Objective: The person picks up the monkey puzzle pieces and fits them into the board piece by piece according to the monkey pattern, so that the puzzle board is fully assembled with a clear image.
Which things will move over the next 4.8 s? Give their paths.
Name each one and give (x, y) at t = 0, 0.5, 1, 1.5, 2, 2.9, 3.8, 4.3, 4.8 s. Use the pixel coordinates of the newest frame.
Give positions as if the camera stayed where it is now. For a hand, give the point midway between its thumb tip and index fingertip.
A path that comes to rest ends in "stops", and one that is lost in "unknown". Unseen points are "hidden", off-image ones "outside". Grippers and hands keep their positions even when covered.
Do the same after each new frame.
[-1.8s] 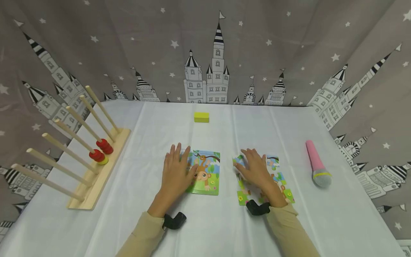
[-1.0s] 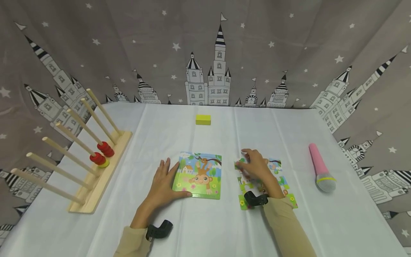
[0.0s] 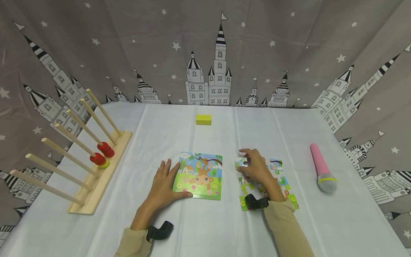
blue corner puzzle piece with green leaves: (242, 163) (242, 165) (235, 164) (208, 162) (193, 159) (188, 160) stops
right hand: (230, 159) (228, 165) (221, 163) (197, 161) (183, 158) (178, 158) (179, 166) (216, 158) (254, 155)

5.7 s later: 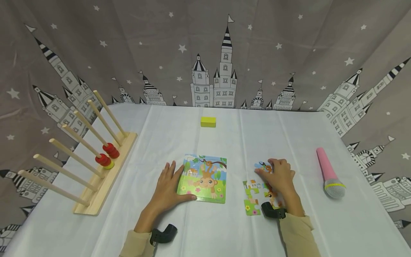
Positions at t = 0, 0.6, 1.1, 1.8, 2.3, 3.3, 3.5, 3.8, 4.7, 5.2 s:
blue puzzle piece with branch and monkey tail: (263, 167) (263, 166) (263, 166) (261, 168) (255, 167) (213, 162) (207, 162) stops
right hand: (255, 164) (254, 162) (252, 164) (251, 166) (245, 164) (205, 160) (199, 160) (196, 160) stops

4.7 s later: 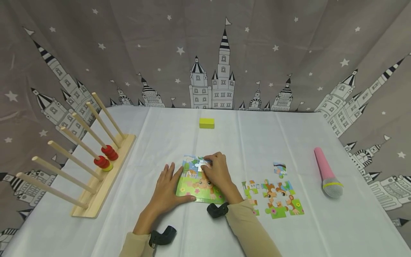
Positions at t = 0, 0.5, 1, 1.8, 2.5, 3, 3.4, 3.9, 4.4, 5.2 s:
right hand: (195, 162) (194, 162) (185, 175) (182, 177) (210, 165) (267, 160) (279, 162) (273, 167) stops

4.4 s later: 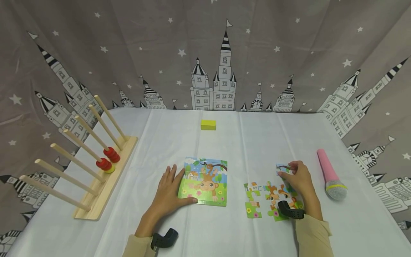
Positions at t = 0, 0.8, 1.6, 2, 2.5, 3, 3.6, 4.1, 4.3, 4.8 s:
blue corner puzzle piece with branch tip: (283, 170) (281, 169) (246, 166) (226, 164) (217, 166) stops
right hand: (277, 168) (276, 165) (240, 163) (221, 162) (213, 164) (213, 165) (212, 166) (212, 167) (212, 168) (226, 172)

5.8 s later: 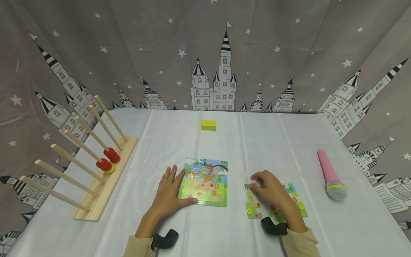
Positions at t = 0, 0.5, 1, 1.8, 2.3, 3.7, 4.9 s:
green edge puzzle piece with house: (250, 191) (252, 189) (252, 188) (253, 189) (253, 187) (210, 166) (194, 178)
right hand: (242, 182) (241, 186) (241, 185) (240, 190) (241, 187) (199, 165) (184, 177)

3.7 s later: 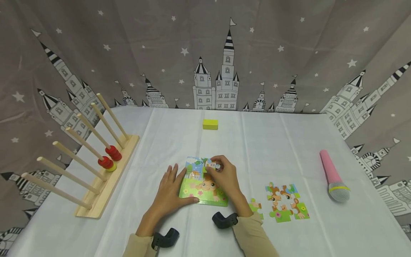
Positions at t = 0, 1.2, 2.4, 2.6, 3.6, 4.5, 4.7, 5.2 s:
green edge puzzle piece with house: (211, 166) (195, 177) stops
right hand: (200, 164) (185, 175) (185, 176) (185, 175) (197, 170) (263, 175) (266, 178) (266, 184)

